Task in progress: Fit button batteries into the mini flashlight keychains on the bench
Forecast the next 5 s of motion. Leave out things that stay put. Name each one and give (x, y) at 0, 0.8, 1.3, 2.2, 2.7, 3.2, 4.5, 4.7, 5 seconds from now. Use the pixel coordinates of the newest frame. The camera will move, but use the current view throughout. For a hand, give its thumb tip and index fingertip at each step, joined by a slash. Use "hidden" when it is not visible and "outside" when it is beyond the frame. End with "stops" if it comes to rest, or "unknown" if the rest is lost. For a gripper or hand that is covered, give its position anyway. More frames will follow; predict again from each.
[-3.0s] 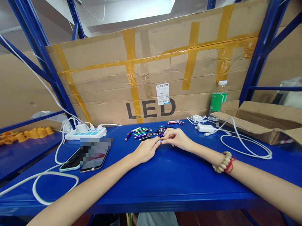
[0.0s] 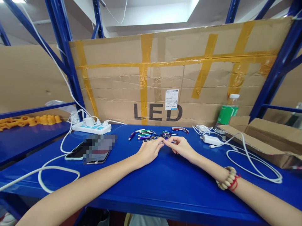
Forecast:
purple mini flashlight keychain: (163, 142) (163, 142) (164, 143) (166, 148) (167, 152) (167, 156) (156, 138) stops
silver button battery: hidden hidden hidden hidden hidden (174, 161) (174, 161) (174, 161) (172, 152)
left hand: (164, 143)/(166, 143) (164, 144)/(164, 142) (163, 144)/(164, 145) (164, 148)/(167, 151) (166, 152)/(170, 155) (168, 157)/(169, 161) (160, 138)/(160, 138) stops
right hand: (164, 141)/(167, 146) (164, 145)/(165, 143) (165, 144)/(165, 143) (166, 148)/(170, 150) (165, 154)/(173, 157) (163, 148)/(171, 154) (176, 162)/(174, 160) (172, 157)/(168, 152) (170, 153)/(169, 152)

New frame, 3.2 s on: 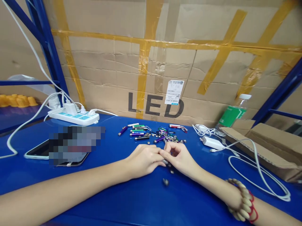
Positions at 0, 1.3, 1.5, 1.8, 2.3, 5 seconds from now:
purple mini flashlight keychain: (163, 160) (152, 136) stops
silver button battery: (166, 182) (166, 182) (166, 182) (166, 182) (208, 204) hidden
silver button battery: (172, 171) (172, 171) (172, 171) (170, 156) hidden hidden
left hand: (164, 161)/(164, 165) (156, 137)/(157, 136) (156, 137)/(157, 137) stops
right hand: (159, 151)/(169, 157) (173, 168)/(170, 163) (170, 163)/(165, 154) (167, 156)/(165, 154) (232, 225)/(188, 190) outside

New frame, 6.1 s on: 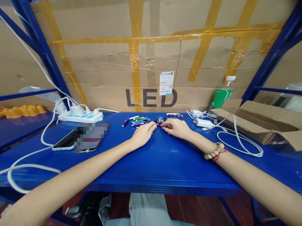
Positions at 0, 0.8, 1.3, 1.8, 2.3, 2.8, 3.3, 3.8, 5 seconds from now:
left hand: (156, 126)/(156, 131) (159, 131)/(158, 129) (158, 129)/(158, 129) (157, 129)/(158, 129) (156, 129)/(155, 129) (157, 131)/(157, 132) (158, 131)/(159, 129) stops
right hand: (163, 128)/(161, 128) (165, 131)/(161, 128) (158, 124)/(156, 122) (157, 128)/(156, 127) (163, 133)/(165, 128) (166, 131)/(165, 131) (158, 124)/(157, 125) (160, 121)/(161, 124) (161, 123)/(160, 123)

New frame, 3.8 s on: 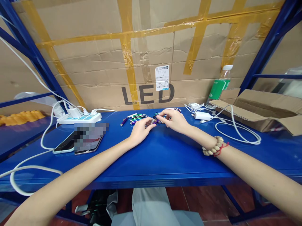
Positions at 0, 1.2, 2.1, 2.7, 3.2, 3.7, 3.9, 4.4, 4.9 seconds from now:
left hand: (156, 124)/(155, 123) (156, 124)/(155, 124) (155, 124)/(155, 122) (154, 124)/(156, 121) (153, 121)/(158, 122) (154, 123)/(158, 123) (155, 124)/(160, 122) (154, 123)/(158, 122) (155, 125)/(154, 129)
right hand: (158, 117)/(159, 120) (159, 118)/(158, 119) (161, 119)/(159, 118) (159, 118)/(158, 119) (156, 119)/(154, 118) (156, 122)/(157, 122) (156, 124)/(158, 125) (156, 124)/(157, 123) (158, 126)/(159, 127)

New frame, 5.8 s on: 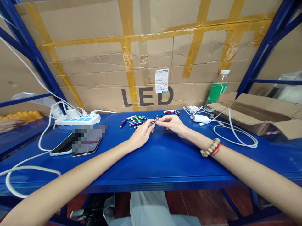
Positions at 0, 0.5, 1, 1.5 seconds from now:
purple mini flashlight keychain: (153, 123) (153, 123) (155, 125) (157, 129)
left hand: (154, 125)/(157, 123) (153, 124)/(156, 126) (155, 126)/(154, 128) (156, 130)/(154, 133)
right hand: (156, 123)/(156, 122) (156, 124)/(154, 122) (157, 127)/(157, 125) (158, 132)/(161, 131)

